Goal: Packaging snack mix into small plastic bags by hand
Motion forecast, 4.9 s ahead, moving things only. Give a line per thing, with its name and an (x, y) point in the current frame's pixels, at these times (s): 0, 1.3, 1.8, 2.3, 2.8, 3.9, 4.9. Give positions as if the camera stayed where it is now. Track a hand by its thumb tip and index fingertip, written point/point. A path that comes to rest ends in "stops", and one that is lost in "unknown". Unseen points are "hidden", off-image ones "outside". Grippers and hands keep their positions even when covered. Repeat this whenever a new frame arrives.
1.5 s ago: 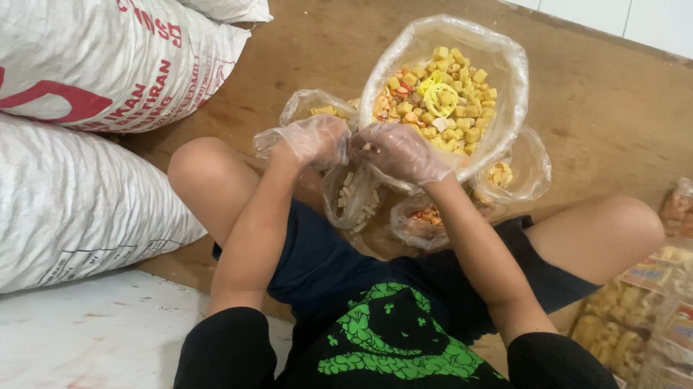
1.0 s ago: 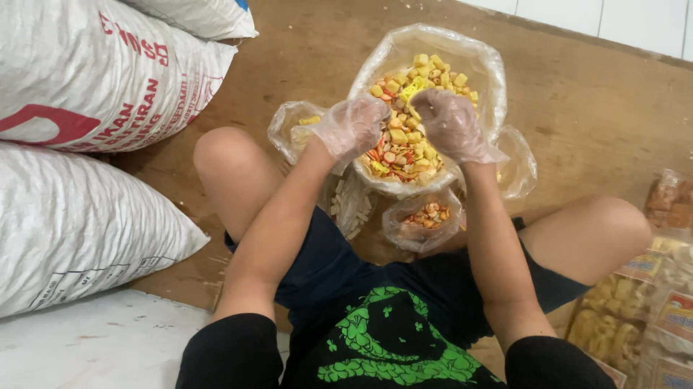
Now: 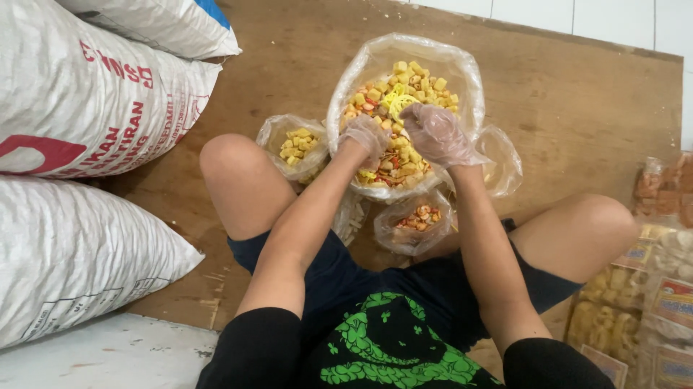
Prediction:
left hand: (379, 162)/(376, 144) (383, 98)/(388, 119) (409, 159)/(407, 122) (399, 121)/(397, 120) (391, 146)/(391, 145) (393, 143)/(391, 144) (368, 150)/(355, 139)
right hand: (402, 119)/(400, 116) (414, 130)/(407, 124) (428, 131)/(422, 126) (412, 159)/(406, 145) (408, 160)/(411, 155) (418, 143)/(418, 136) (381, 145)/(376, 134)

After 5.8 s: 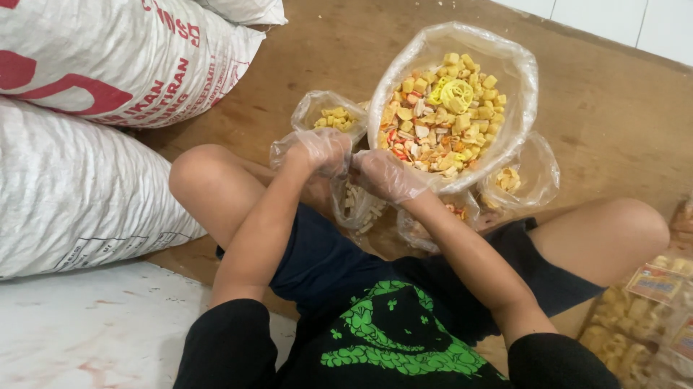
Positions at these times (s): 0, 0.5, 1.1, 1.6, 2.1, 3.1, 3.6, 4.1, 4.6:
small pale cracker piece: hidden hidden hidden hidden hidden hidden (448, 88) (429, 87) (371, 116)
left hand: (331, 172)/(334, 163) (348, 166)/(343, 152) (415, 139)/(403, 138) (421, 132)/(415, 130) (418, 135)/(413, 135) (433, 108)/(429, 113) (451, 87)/(456, 84) (439, 91)/(442, 90) (377, 121)/(371, 121)
right hand: (350, 181)/(355, 172) (365, 161)/(368, 152) (457, 122)/(460, 116) (457, 135)/(455, 129) (447, 137)/(446, 136) (449, 111)/(452, 105) (463, 96)/(467, 91) (449, 103)/(454, 94) (388, 144)/(392, 133)

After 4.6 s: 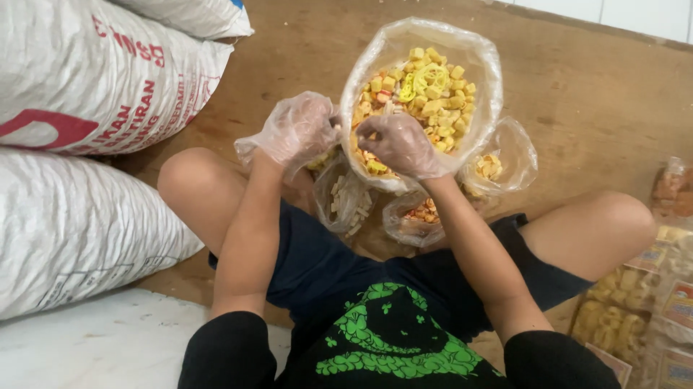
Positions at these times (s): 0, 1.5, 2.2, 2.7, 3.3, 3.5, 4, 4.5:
bunch of white cracker pieces: hidden hidden hidden hidden hidden (405, 100) (412, 92) (418, 88)
left hand: (341, 127)/(336, 128) (326, 133)/(320, 144) (396, 104)/(397, 109) (389, 112)/(390, 113) (394, 119)/(393, 119) (398, 104)/(398, 108) (406, 95)/(408, 93) (416, 86)/(416, 83)
right hand: (355, 148)/(359, 137) (342, 156)/(340, 146) (417, 105)/(411, 99) (400, 123)/(389, 105) (397, 122)/(391, 113) (401, 110)/(400, 104) (421, 91)/(417, 87) (420, 90)/(424, 81)

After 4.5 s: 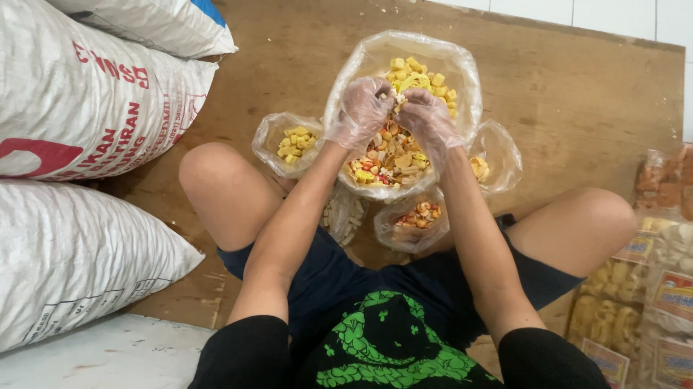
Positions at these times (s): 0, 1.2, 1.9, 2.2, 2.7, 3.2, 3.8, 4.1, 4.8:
bunch of white cracker pieces: (398, 99) (396, 95) (399, 92) (399, 91) (405, 87) (402, 86) (403, 87) (411, 91) (335, 156)
left hand: (396, 98)/(397, 95) (399, 96)/(399, 92) (399, 93)/(400, 88) (398, 93)/(401, 88) (402, 92)/(397, 78) (396, 92)/(401, 79) (397, 90)/(400, 80) (384, 89)/(391, 84) (318, 160)/(309, 159)
right hand: (401, 101)/(404, 92) (392, 105)/(390, 94) (396, 95)/(395, 95) (398, 94)/(394, 95) (400, 88)/(401, 96) (400, 89)/(400, 91) (399, 90)/(398, 87) (401, 91)/(400, 86) (332, 166)/(332, 153)

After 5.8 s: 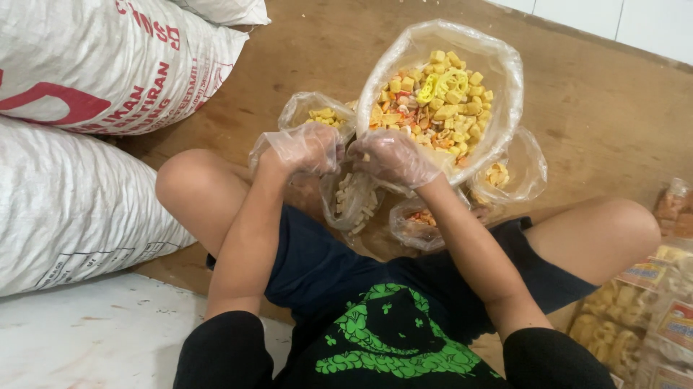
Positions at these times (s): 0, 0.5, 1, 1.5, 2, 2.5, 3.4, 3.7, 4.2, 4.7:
white cracker sticks: hidden hidden hidden hidden hidden hidden (455, 94) (447, 91) (442, 90) (416, 101)
left hand: (334, 169)/(332, 164) (391, 139)/(382, 132) (413, 118)/(408, 123) (415, 116)/(417, 113) (422, 113)/(430, 99) (420, 113)/(418, 120) (465, 97)/(465, 92) (446, 98)/(446, 90) (445, 96)/(445, 89) (418, 104)/(420, 101)
right hand: (350, 168)/(355, 158) (396, 127)/(395, 127) (416, 149)/(413, 144) (414, 154)/(409, 152) (416, 149)/(417, 151) (429, 139)/(431, 146) (465, 93)/(460, 89) (461, 90)/(457, 92) (447, 93)/(443, 93) (415, 101)/(414, 90)

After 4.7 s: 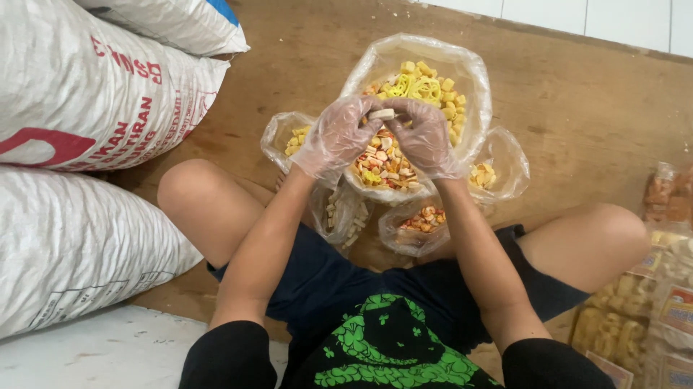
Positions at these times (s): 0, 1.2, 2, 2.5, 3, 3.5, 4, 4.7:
white cracker sticks: (381, 113) (318, 193) hidden hidden hidden hidden hidden hidden
left hand: (383, 116)/(385, 113) (303, 189)/(300, 184) (340, 155)/(327, 152) (384, 142)/(377, 140) (388, 142)/(387, 139) (382, 141)/(377, 142) (381, 140)/(377, 141) (409, 105)/(405, 108)
right hand: (380, 114)/(378, 103) (321, 184)/(320, 172) (342, 153)/(339, 150) (392, 131)/(391, 126) (404, 133)/(402, 133) (397, 156)/(392, 153) (384, 144)/(384, 141) (411, 107)/(422, 96)

